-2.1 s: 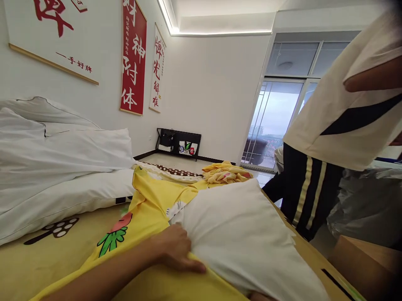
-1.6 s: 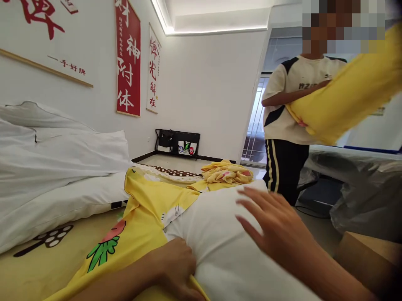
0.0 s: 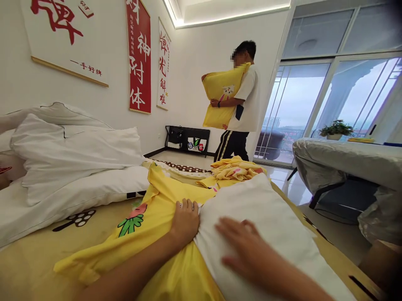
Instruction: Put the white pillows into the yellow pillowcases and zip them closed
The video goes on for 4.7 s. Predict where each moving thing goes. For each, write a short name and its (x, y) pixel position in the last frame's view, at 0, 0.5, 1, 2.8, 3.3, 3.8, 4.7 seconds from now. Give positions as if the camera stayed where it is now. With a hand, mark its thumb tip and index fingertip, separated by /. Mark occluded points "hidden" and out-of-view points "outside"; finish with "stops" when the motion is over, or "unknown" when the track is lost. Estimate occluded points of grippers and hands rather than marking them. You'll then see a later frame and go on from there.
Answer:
white pillow: (251, 226) (250, 233) (254, 230) (244, 218) (249, 232) (255, 250) (252, 258)
yellow pillowcase with carrot print: (157, 234) (157, 237) (160, 234) (170, 241) (171, 244) (172, 247) (157, 233)
left hand: (198, 212)/(195, 203) (204, 259)/(198, 252) (206, 257)/(207, 246) (132, 216)/(132, 211) unknown
right hand: (231, 252)/(220, 223) (213, 259)/(194, 253) (220, 262)/(206, 243) (243, 257)/(246, 265) unknown

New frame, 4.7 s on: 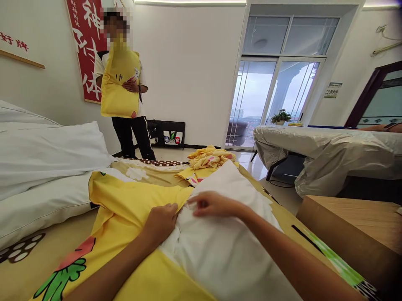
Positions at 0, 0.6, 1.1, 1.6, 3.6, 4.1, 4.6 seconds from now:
white pillow: (226, 238) (228, 243) (275, 177) (233, 248) outside stops
yellow pillowcase with carrot print: (129, 242) (132, 241) (213, 119) (201, 182) (206, 229) (213, 212) (220, 194)
left hand: (174, 212)/(173, 215) (191, 191)/(188, 195) (185, 184)/(187, 185) (184, 216)/(187, 197) unknown
right hand: (194, 213)/(186, 200) (227, 184)/(229, 183) (225, 220)/(207, 205) (247, 291)/(226, 264) outside unknown

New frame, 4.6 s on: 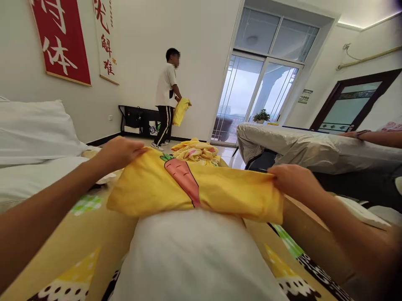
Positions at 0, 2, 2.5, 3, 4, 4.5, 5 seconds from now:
white pillow: (195, 255) (173, 218) (177, 216) (175, 231) (177, 219) (179, 213) (182, 224)
yellow pillowcase with carrot print: (195, 186) (183, 177) stops
left hand: (148, 148)/(141, 155) (164, 195)/(169, 190) (171, 208)/(179, 213) unknown
right hand: (279, 181)/(275, 186) (191, 206)/(184, 202) unknown

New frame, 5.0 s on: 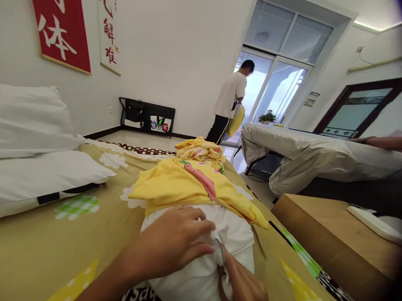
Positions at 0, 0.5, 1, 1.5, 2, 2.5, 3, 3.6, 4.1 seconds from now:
white pillow: (201, 247) (193, 243) (223, 239) (193, 231) (194, 242) (203, 235) (203, 243) (209, 228) (199, 264)
yellow pillowcase with carrot print: (195, 186) (200, 185) (181, 171) (197, 177) (197, 179) (198, 185) (197, 179) (193, 185) (195, 202)
left hand: (215, 243)/(218, 235) (173, 196)/(177, 190) (144, 220)/(152, 215) (163, 210)/(168, 207) (170, 193)/(159, 204) (161, 238)/(163, 234) (161, 202)/(157, 209) (178, 232)/(175, 249) (186, 204)/(180, 200)
right hand: (223, 276)/(218, 241) (219, 280)/(196, 235) (270, 212)/(270, 180) (204, 207)/(190, 198) (187, 211)/(180, 209) (208, 199)/(203, 200) (212, 221)/(214, 199) (197, 214)/(195, 205) (216, 239)/(204, 228)

